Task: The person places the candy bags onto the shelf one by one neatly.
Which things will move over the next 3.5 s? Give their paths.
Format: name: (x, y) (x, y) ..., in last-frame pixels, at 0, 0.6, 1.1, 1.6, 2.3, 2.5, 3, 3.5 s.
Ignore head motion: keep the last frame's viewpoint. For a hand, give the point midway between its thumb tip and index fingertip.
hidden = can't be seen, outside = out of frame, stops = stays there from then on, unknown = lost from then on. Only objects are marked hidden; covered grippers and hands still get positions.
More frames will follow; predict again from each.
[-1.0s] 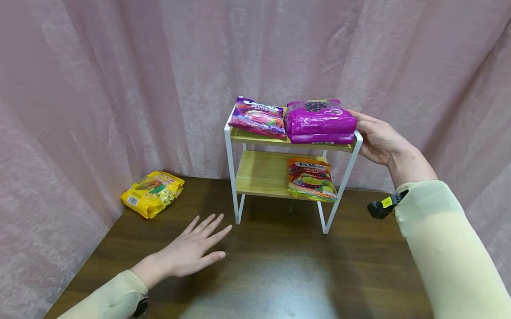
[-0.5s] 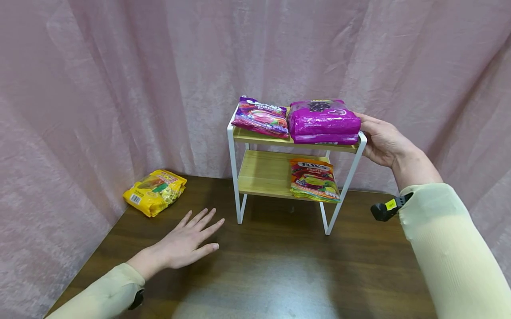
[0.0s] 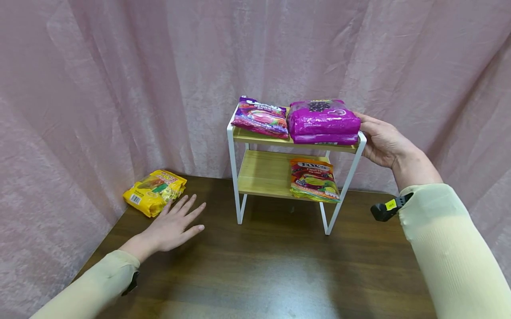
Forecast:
yellow candy bag: (156, 192) (156, 192) (156, 192) (157, 190) (158, 191) (159, 191) (163, 195) (167, 200)
left hand: (203, 215) (179, 195) (164, 191) (164, 195) unknown

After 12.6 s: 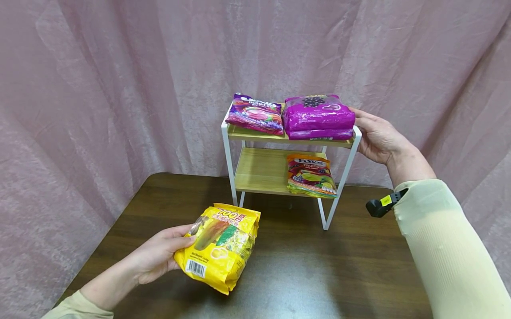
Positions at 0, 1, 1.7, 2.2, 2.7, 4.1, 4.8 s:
yellow candy bag: (220, 245) (255, 247) (258, 222) (261, 204) (262, 198) (262, 198) (261, 185)
left hand: (201, 234) (236, 232) (238, 211) (240, 195) (243, 190) (249, 201) (251, 193)

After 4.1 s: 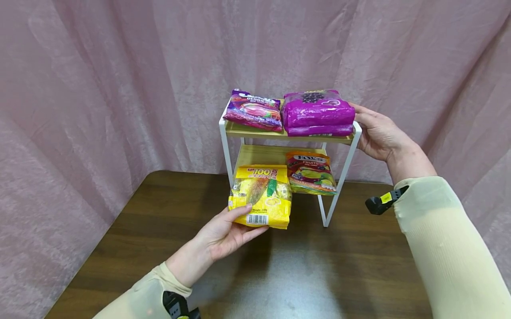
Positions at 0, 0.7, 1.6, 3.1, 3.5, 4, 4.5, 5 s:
yellow candy bag: (261, 196) (260, 183) (261, 183) (261, 174) (260, 174) (260, 169) (259, 166) (260, 165)
left hand: (248, 199) (250, 190) (255, 196) (257, 188) (258, 190) (257, 183) (256, 179) (256, 177)

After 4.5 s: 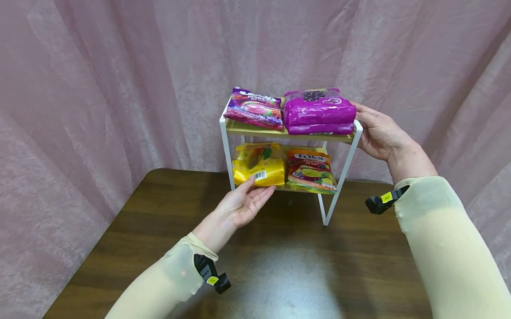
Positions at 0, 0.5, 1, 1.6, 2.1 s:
left hand: (256, 178) (256, 175) (254, 176) (256, 188) (241, 205)

